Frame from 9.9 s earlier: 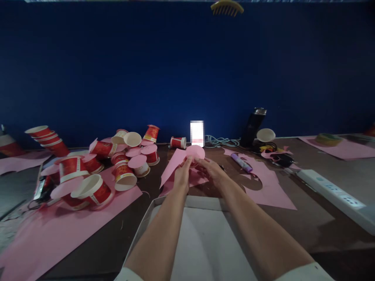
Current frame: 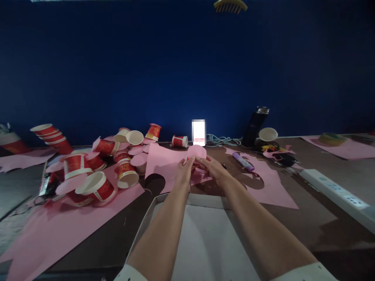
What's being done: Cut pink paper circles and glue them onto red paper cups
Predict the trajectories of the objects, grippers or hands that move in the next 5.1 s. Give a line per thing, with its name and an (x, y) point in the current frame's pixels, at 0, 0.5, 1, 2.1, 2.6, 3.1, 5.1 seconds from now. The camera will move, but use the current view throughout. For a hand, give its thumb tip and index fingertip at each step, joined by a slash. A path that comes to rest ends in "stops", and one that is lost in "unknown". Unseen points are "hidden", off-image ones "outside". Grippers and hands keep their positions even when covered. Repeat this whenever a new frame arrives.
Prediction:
red paper cup with pink circle lid: (196, 156) (197, 156) (182, 153) (112, 143) (115, 142) stops
left hand: (194, 156)/(189, 156) (193, 156)/(189, 157) (180, 153)/(177, 154) (109, 139)/(111, 145) unknown

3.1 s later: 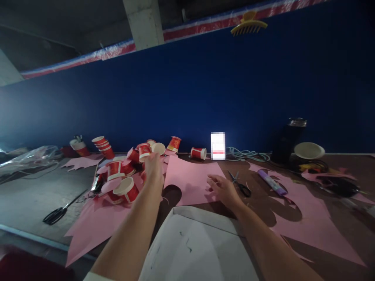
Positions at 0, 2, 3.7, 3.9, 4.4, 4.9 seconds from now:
red paper cup: (309, 151) hidden (309, 158) (274, 160) (226, 167) (238, 167)

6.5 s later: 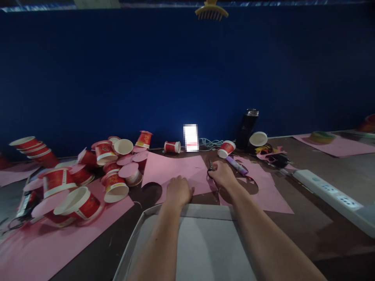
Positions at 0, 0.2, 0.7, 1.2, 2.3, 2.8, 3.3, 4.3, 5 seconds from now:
red paper cup: (226, 149) (226, 149) (226, 149) (226, 149) (226, 149) (226, 149) (224, 149) (166, 167) (166, 164)
pink paper sheet with a round cutout: (178, 173) (194, 172) (196, 174) (199, 176) (202, 177) (207, 179) stops
black-handled scissors: (210, 166) (214, 154) (204, 165) (204, 164) (212, 163) (216, 169) stops
left hand: (193, 187)/(186, 184) (206, 192)/(199, 181) (201, 190)/(194, 185) (204, 190)/(199, 189) (206, 191)/(198, 187) (204, 189)/(198, 185) (204, 189)/(198, 186) (169, 162)/(164, 166) unknown
right hand: (212, 170)/(212, 167) (213, 158)/(216, 151) (205, 167)/(203, 164) (206, 168)/(203, 165) (213, 165)/(210, 162) (227, 139)/(232, 133) (225, 145)/(230, 144) (179, 176)/(177, 172) (181, 183)/(176, 182)

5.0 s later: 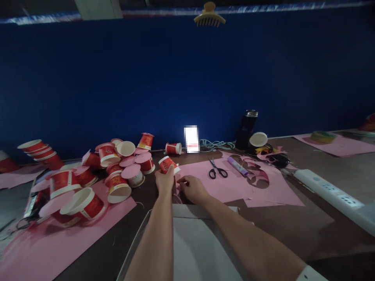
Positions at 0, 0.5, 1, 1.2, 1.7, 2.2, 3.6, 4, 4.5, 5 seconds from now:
red paper cup: (168, 165) (168, 163) (172, 165) (173, 165) (173, 163) (174, 164) (183, 166) (180, 165) stops
white marker with orange cap: hidden hidden hidden hidden (192, 175) (191, 177) (198, 164) (200, 164) (203, 160) (215, 162)
right hand: (182, 183)/(177, 183) (182, 183)/(178, 182) (187, 182)/(181, 180) (186, 181)/(181, 181) (190, 175)/(186, 173) (189, 177)/(185, 175) (210, 156)/(207, 159) (213, 154)/(210, 158) (200, 158)/(197, 165) (210, 155)/(208, 166)

